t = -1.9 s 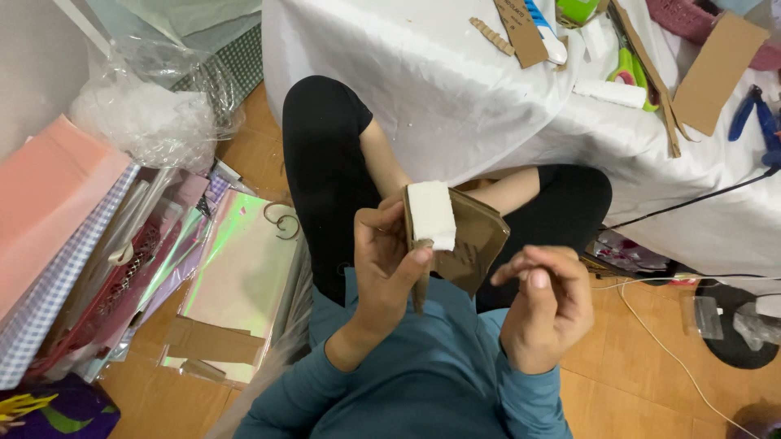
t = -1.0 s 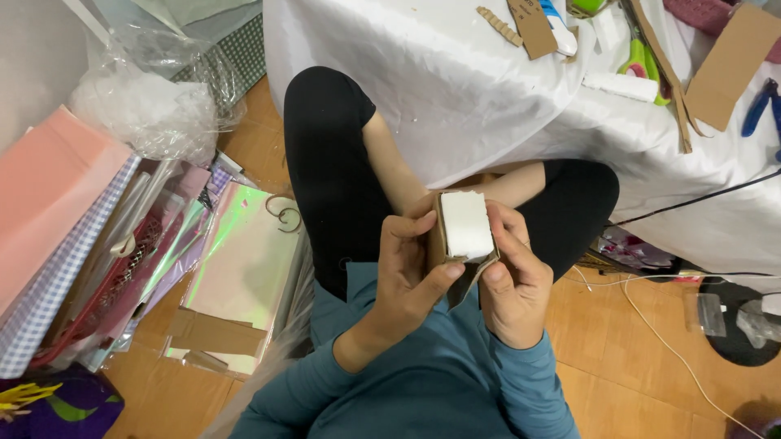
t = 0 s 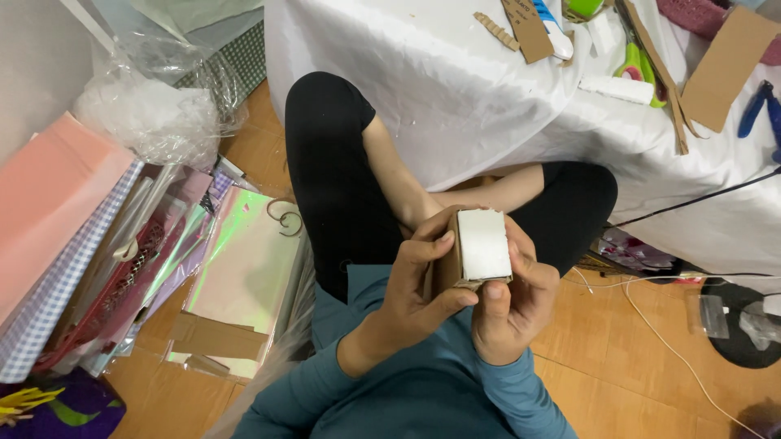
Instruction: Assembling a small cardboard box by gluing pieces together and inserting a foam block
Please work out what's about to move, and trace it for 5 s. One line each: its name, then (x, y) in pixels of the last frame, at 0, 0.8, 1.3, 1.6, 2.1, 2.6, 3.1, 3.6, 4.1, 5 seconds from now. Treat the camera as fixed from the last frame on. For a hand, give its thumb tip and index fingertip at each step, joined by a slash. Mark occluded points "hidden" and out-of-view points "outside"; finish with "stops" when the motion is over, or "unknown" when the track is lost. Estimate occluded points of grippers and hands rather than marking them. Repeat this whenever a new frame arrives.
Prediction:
cardboard box with white foam end: (472, 250) (487, 250) (490, 249) (483, 263) (488, 253) (482, 267) (479, 305) (472, 296) (472, 291) (461, 272)
left hand: (468, 294)/(451, 245) (492, 301)/(483, 222) (483, 286)/(482, 226) (483, 302)/(484, 252) (481, 285)/(482, 233) (487, 310)/(471, 220) (476, 347)/(484, 258) (475, 342)/(483, 252) (479, 334)/(483, 249) (471, 298)/(469, 229)
right hand: (498, 283)/(510, 253) (506, 274)/(520, 233) (498, 282)/(513, 239) (493, 301)/(510, 260) (495, 290)/(514, 249) (503, 305)/(519, 264) (508, 340)/(520, 308) (493, 326)/(507, 300) (491, 326)/(505, 295) (485, 294)/(487, 250)

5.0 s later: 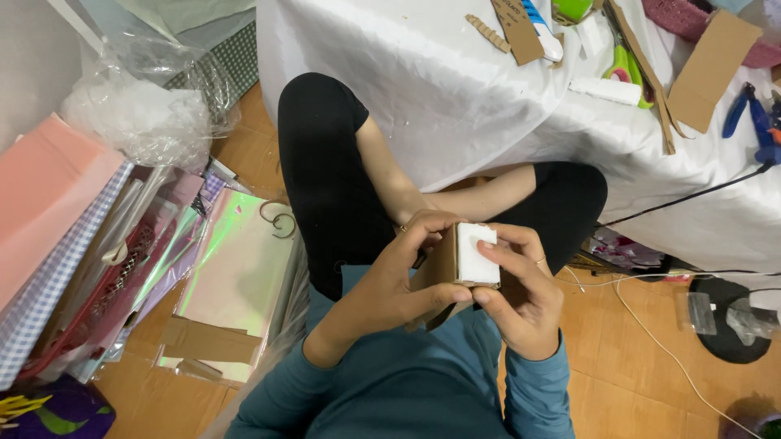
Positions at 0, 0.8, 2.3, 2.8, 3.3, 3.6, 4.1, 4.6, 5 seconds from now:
cardboard box with white foam end: (456, 268) (452, 273) (480, 247) (491, 242) (500, 243) (498, 238) (492, 237) stops
left hand: (467, 294)/(464, 225) (476, 309)/(464, 229) (478, 300)/(486, 218) (475, 304)/(486, 227) (473, 308)/(475, 217) (486, 311)/(475, 214) (489, 287)/(476, 207) (477, 266)/(472, 203) (475, 261)/(479, 203)
right hand: (481, 290)/(482, 246) (469, 296)/(478, 251) (511, 228)/(525, 210) (538, 214)/(546, 199) (557, 216)/(565, 204) (541, 216)/(552, 202) (522, 222)/(534, 205) stops

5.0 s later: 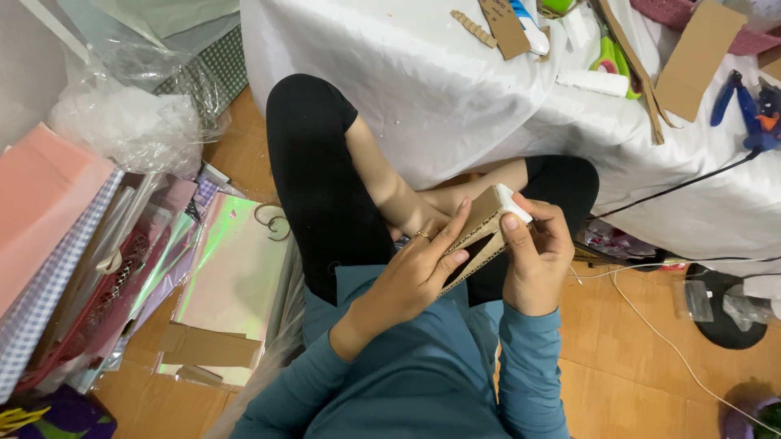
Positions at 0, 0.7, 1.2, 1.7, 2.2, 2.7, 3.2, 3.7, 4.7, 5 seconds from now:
cardboard box with white foam end: (481, 235) (475, 232) (452, 258) (434, 252) (442, 265) (458, 270) (432, 263) (464, 232) (493, 204) (505, 203)
left hand: (466, 256)/(468, 199) (471, 268)/(473, 211) (469, 298)/(460, 216) (471, 314)/(472, 249) (478, 327)/(485, 275) (480, 324)/(447, 243) (451, 291)/(454, 247) (440, 253)/(427, 206) (453, 239)/(442, 213) (462, 241)/(448, 217)
right hand: (509, 215)/(520, 198) (488, 232)/(502, 207) (470, 285)/(480, 248) (477, 311)/(509, 229) (493, 319)/(504, 259) (485, 300)/(508, 253) (447, 273)/(452, 262) (454, 250)/(452, 214) (778, 155)/(780, 159) (761, 118)/(768, 143)

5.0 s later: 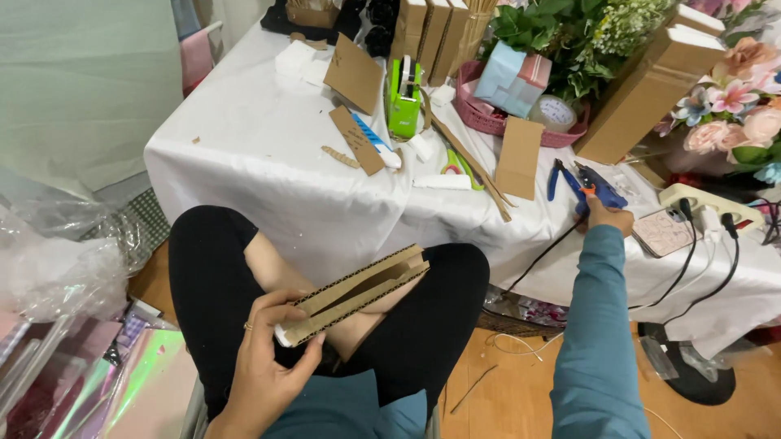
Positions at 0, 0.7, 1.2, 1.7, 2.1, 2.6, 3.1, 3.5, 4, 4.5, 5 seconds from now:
cardboard box with white foam end: (354, 295) (334, 294) (290, 288) (295, 301) (304, 306) (313, 314) (298, 313) (299, 314) (306, 321) stops
blue hot glue gun: (599, 189) (626, 172) (530, 208) (401, 370) (361, 389) (366, 394) (374, 396) (380, 394) (393, 386) (409, 386) (377, 387)
left hand: (319, 337)/(301, 316) (308, 339)/(289, 296) (270, 335)/(247, 296) (276, 347)/(255, 304) (280, 356)/(270, 313) (279, 363)/(280, 322) (273, 354)/(266, 333) (272, 358)/(266, 336) (277, 361)/(278, 341) (280, 364)/(281, 339) (281, 365)/(270, 335)
right hand: (591, 193)/(605, 210) (608, 192)/(608, 188) (523, 240)/(513, 220) (388, 393)/(384, 366) (356, 403)/(349, 399) (360, 404)/(360, 403) (371, 411)/(368, 402) (374, 413)/(374, 399) (386, 411)/(388, 401) (400, 407)/(397, 389) (367, 402)/(376, 397)

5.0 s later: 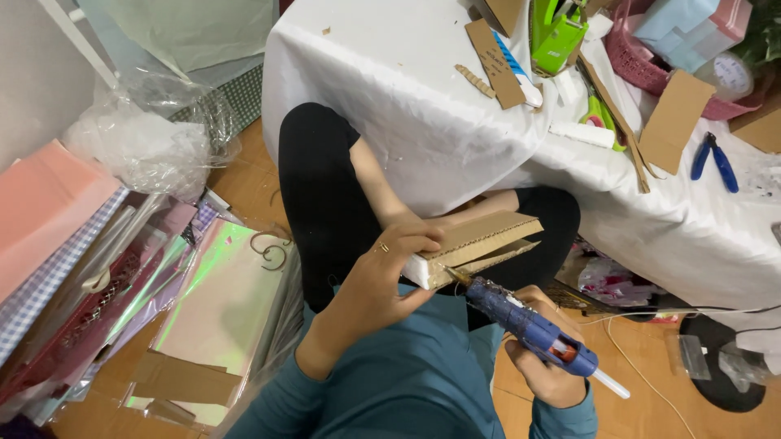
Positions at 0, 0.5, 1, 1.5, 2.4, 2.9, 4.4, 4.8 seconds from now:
cardboard box with white foam end: (471, 248) (470, 234) stops
blue hot glue gun: (530, 326) (525, 327) (540, 320) (545, 315) (558, 307) (585, 300) (606, 285) (573, 300)
left hand: (433, 282)/(437, 252) (430, 275)/(422, 244) (430, 274)/(420, 241) (431, 275)/(416, 237) (431, 272)/(411, 235) (428, 273)/(409, 230) (428, 277)/(410, 233) (435, 272)/(425, 243)
right hand: (509, 336)/(514, 333) (509, 345)/(509, 334) (522, 335)/(530, 291) (525, 330)/(537, 341) (534, 327)/(532, 323) (548, 317)/(552, 309) (568, 304)/(572, 302) (541, 322)/(543, 307)

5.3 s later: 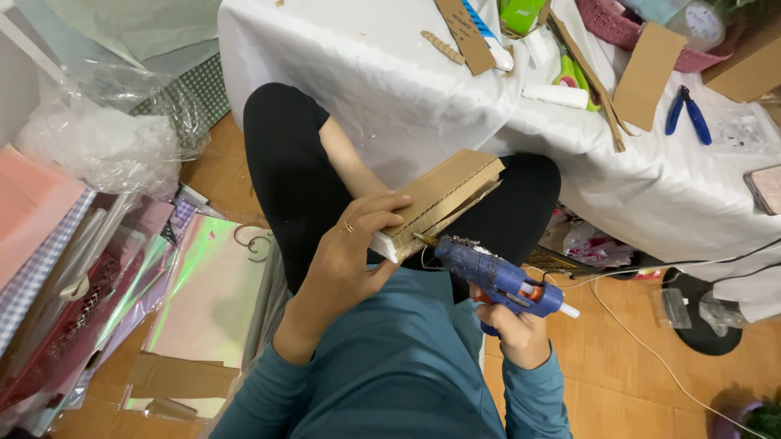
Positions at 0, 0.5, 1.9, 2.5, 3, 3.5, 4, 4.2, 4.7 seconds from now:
cardboard box with white foam end: (437, 202) (438, 205) (445, 210) (455, 212) (439, 191) (423, 167) (372, 151) (374, 158) (383, 190)
blue hot glue gun: (498, 276) (527, 262) (563, 244) (580, 240) (765, 161) (741, 121) (744, 135) stops
narrow cardboard strip with printed text: (465, 34) (465, 34) (465, 34) (465, 34) (465, 34) (465, 34) (465, 34) (472, 28) (499, 7)
left hand: (403, 246)/(399, 224) (410, 249)/(404, 223) (413, 252)/(409, 226) (415, 257)/(404, 227) (400, 227)/(372, 188) (388, 200)/(355, 167) (347, 184)/(307, 162) (346, 190)/(307, 162) (356, 220)/(325, 167)
right hand: (484, 311)/(477, 300) (495, 291)/(502, 287) (527, 275)/(536, 277) (542, 264)/(550, 260) (748, 170)/(746, 165) (738, 131)/(740, 133) (585, 69)/(585, 68) (502, 59)/(516, 58) (512, 50)/(516, 51)

